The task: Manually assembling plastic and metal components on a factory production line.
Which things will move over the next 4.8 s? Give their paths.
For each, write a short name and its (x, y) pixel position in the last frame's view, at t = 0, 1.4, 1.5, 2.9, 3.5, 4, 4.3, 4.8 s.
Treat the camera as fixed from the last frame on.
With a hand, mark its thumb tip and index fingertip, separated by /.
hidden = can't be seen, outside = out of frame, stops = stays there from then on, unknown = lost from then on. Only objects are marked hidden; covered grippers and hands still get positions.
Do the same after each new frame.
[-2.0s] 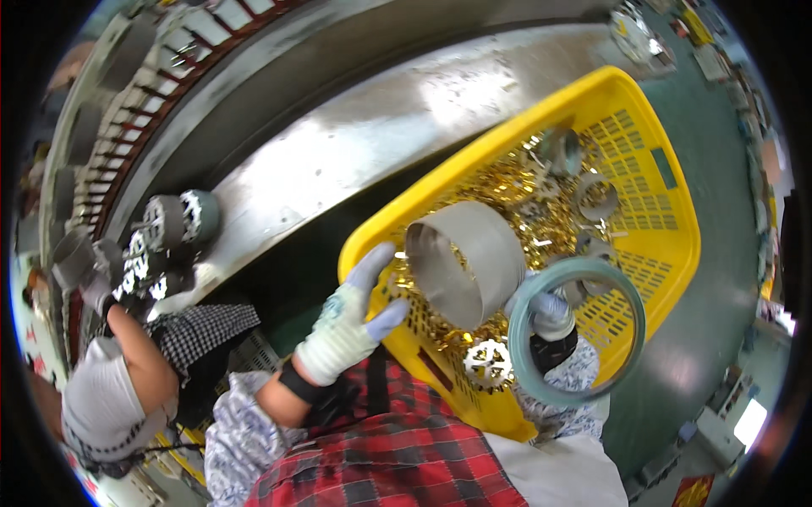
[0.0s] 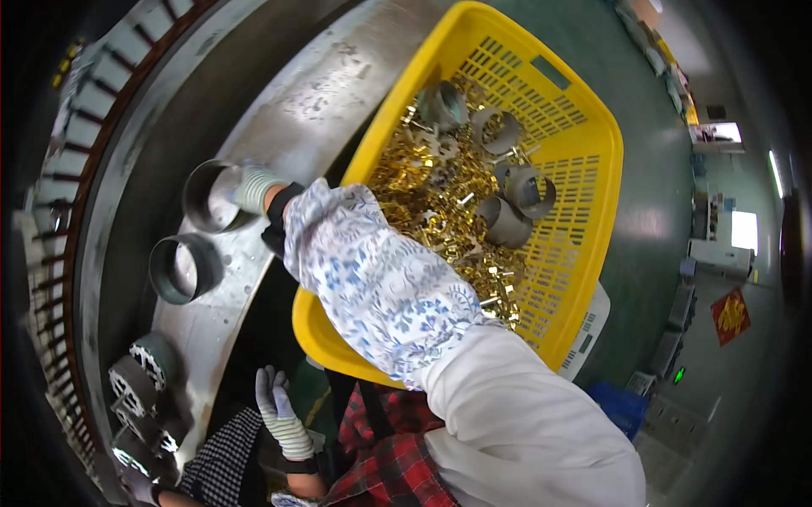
grey plastic ring: hidden (297, 285) (262, 316) (199, 290) stops
dark grey plastic ring: hidden (320, 235) (282, 275) (178, 359) (170, 354) stops
toothed metal wheel insert: hidden hidden hidden hidden hidden (212, 360) (204, 324) (205, 288)
left hand: (273, 391)/(258, 372) (235, 358)/(239, 320) (218, 378)/(222, 338) unknown
right hand: (228, 205)/(236, 177) (340, 312)/(332, 308) (313, 334)/(308, 331) (227, 300)/(211, 278) (396, 220)/(401, 198) (256, 400)/(221, 378) (199, 329)/(189, 296) (198, 280)/(197, 270)

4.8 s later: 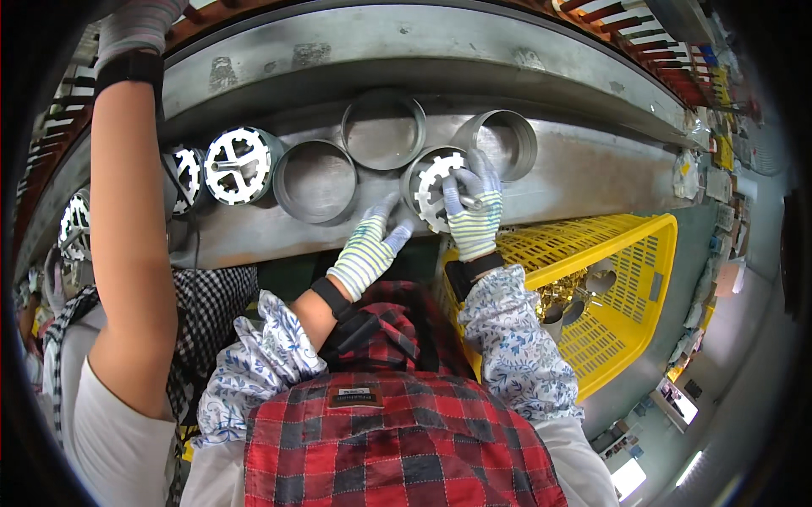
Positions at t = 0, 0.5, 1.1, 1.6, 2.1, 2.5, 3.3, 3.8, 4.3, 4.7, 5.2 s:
grey plastic ring: (438, 186) (442, 186) (440, 187) (438, 188) (436, 188) (433, 190) (429, 182) (404, 228) (285, 189) (690, 73) outside
toothed metal wheel insert: (445, 193) (446, 188) (443, 191) (440, 191) (437, 190) (435, 191) (430, 182) (441, 225) (283, 188) outside outside
left hand: (404, 225)/(391, 193) (389, 219)/(383, 179) (422, 189)/(408, 165) (420, 187)/(407, 166) (415, 188)/(408, 172) (412, 187)/(405, 167) (412, 189)/(403, 166) (395, 231)/(406, 208) (303, 274)/(303, 244) (284, 244)/(291, 220) (286, 225)/(290, 205)
right hand: (450, 182)/(457, 175) (448, 180)/(456, 175) (446, 183)/(453, 180) (444, 182)/(451, 177) (443, 181)/(449, 178) (439, 183)/(446, 178) (433, 181)/(441, 175) (450, 194)/(432, 179) (346, 210)/(349, 202) (644, 28)/(624, 21) outside

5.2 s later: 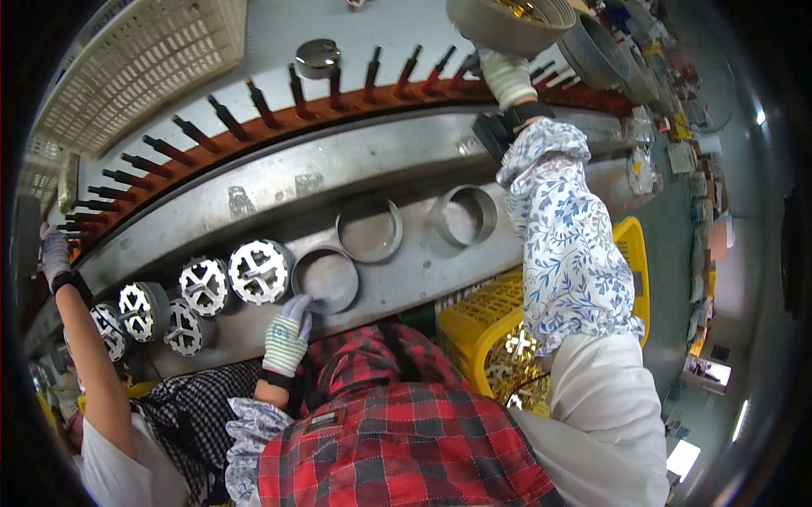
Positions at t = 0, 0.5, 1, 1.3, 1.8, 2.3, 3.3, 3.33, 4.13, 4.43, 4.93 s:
dark grey plastic ring: (325, 280) (325, 280) (343, 287) (348, 283) (351, 291) (350, 291) (352, 290) (352, 290) (354, 287) (350, 304) (332, 307)
toothed metal wheel insert: hidden hidden hidden (550, 355) (347, 300) (348, 294) (348, 294) (348, 294) (351, 287) (352, 308) (368, 316)
left hand: (307, 315)/(308, 299) (317, 316)/(322, 307) (334, 316)/(336, 296) (312, 299)/(300, 284) (336, 298)/(322, 277) (335, 296)/(323, 276) (345, 304)/(330, 283) (345, 304)/(330, 283) (344, 302)/(330, 294) (313, 310)/(329, 313) (313, 356)/(309, 355)
right hand: (471, 53)/(465, 48) (573, 206)/(577, 190) (511, 348)/(515, 349) (551, 335)/(543, 336) (351, 295)/(357, 288) (348, 290)/(356, 285) (351, 290)/(359, 285) (351, 290)/(358, 285) (356, 290)/(354, 277) (362, 286)/(360, 281) (382, 301)/(378, 280)

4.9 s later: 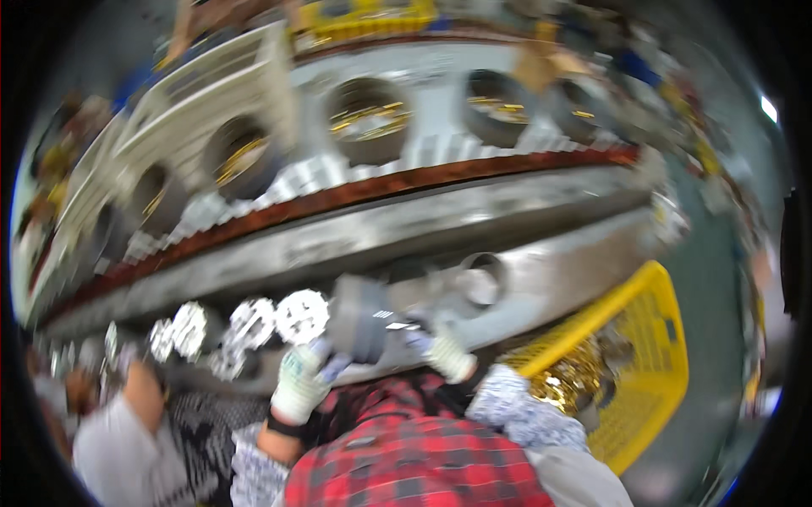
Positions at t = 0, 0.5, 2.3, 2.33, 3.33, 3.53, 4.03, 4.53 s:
green-rimmed plastic ring: (412, 281) (412, 281) (417, 306) (416, 305) (394, 306) stops
dark grey plastic ring: (360, 318) (214, 320) (266, 310) stops
toothed metal wheel insert: (384, 319) (217, 306) (259, 307) stops
toothed metal wheel insert: hidden hidden (477, 323) (470, 316) (399, 319) (400, 320) (401, 322) (414, 313)
left hand: (341, 362)/(338, 361) (190, 343)/(195, 338) (386, 315)/(383, 294) (384, 314)/(379, 295) (383, 329)/(371, 313) (384, 330)/(375, 314) (383, 332)/(375, 313) (358, 322)/(361, 317)
right hand: (405, 333)/(404, 318) (513, 312)/(509, 310) (487, 337)/(483, 316) (479, 330)/(475, 309) (401, 315)/(399, 297) (399, 318)/(400, 299) (402, 318)/(400, 299) (418, 300)/(408, 298)

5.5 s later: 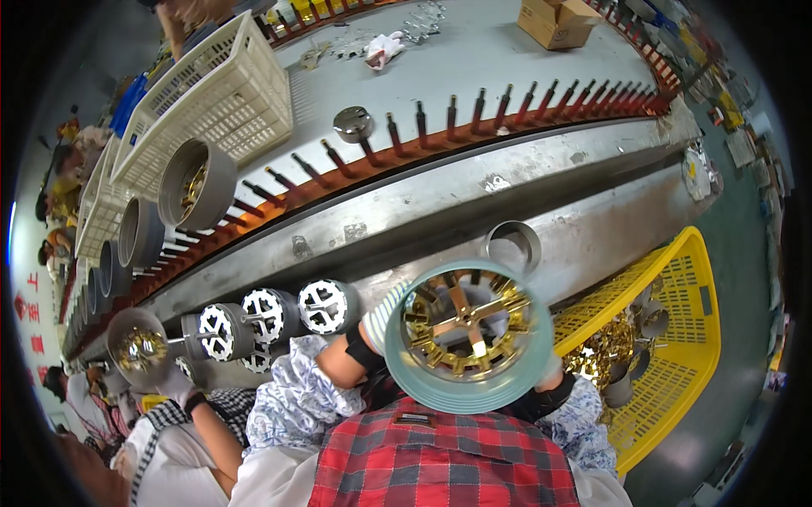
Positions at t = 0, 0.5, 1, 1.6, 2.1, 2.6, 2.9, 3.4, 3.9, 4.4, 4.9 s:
light grey plastic ring: (513, 247) (513, 247) (513, 247) (513, 247) (513, 247) (513, 247) (513, 247) (511, 243) (458, 272) stops
green-rimmed plastic ring: (467, 337) (258, 128) (194, 175) (306, 110) (301, 114) (236, 162) (215, 165) stops
toothed metal wheel insert: (466, 319) (255, 135) (259, 133) (267, 128) (282, 126) (222, 165) hidden hidden hidden hidden hidden
toothed metal wheel insert: hidden hidden hidden hidden hidden hidden hidden (543, 387) (533, 333) (475, 297) (464, 283)
left hand: (448, 321)/(454, 304) (274, 171)/(270, 165) (231, 171)/(235, 168) (335, 147)/(338, 129) (317, 164)/(309, 164) (264, 191)/(258, 179) (320, 235)/(317, 217) (487, 287)/(505, 269) (468, 311)/(467, 299) (455, 296)/(451, 275) (442, 274)/(439, 265)
right hand: (497, 324)/(501, 300) (621, 359)/(602, 358) (612, 346)/(597, 350) (582, 345)/(575, 356) (558, 377)/(557, 381) (544, 361)/(560, 355) (537, 348)/(538, 342) (564, 363)/(572, 361) (578, 306)/(534, 307) (491, 267)/(488, 264) (476, 257)/(472, 252)

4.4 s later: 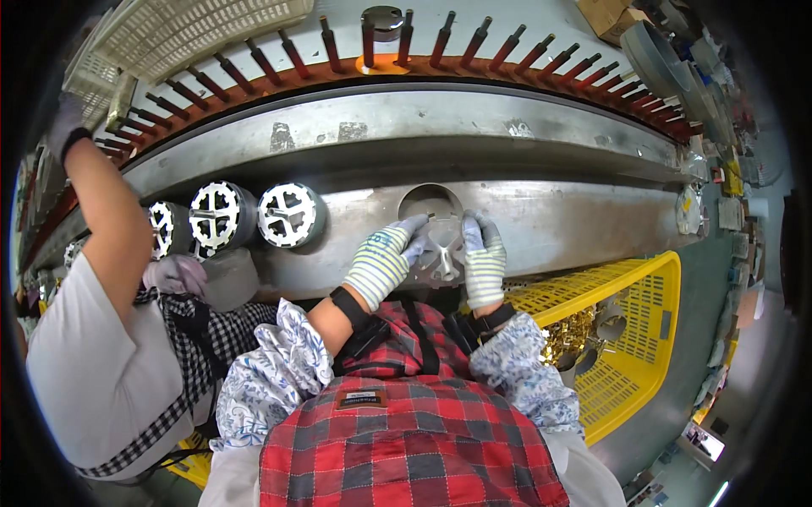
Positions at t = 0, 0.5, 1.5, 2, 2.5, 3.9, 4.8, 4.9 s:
light grey plastic ring: (430, 215) (430, 215) (428, 217) (430, 221) (423, 226) (428, 228) (395, 244) (393, 238)
toothed metal wheel insert: (443, 251) (435, 230) (428, 222) (429, 225) (425, 228) (428, 229) (421, 240) (431, 238)
left hand: (420, 245)/(421, 219) (412, 215)/(412, 203) (407, 218)/(406, 196) (403, 217)/(401, 202) (402, 223)/(406, 202) (418, 243)/(399, 216) (372, 237)/(374, 237) (382, 247)/(380, 247)
right hand: (469, 223)/(466, 218) (454, 206)/(452, 198) (444, 207)/(445, 196) (431, 218)/(441, 211) (426, 227)/(431, 217) (432, 222)/(437, 219) (424, 223)/(415, 223) (438, 219)/(426, 218)

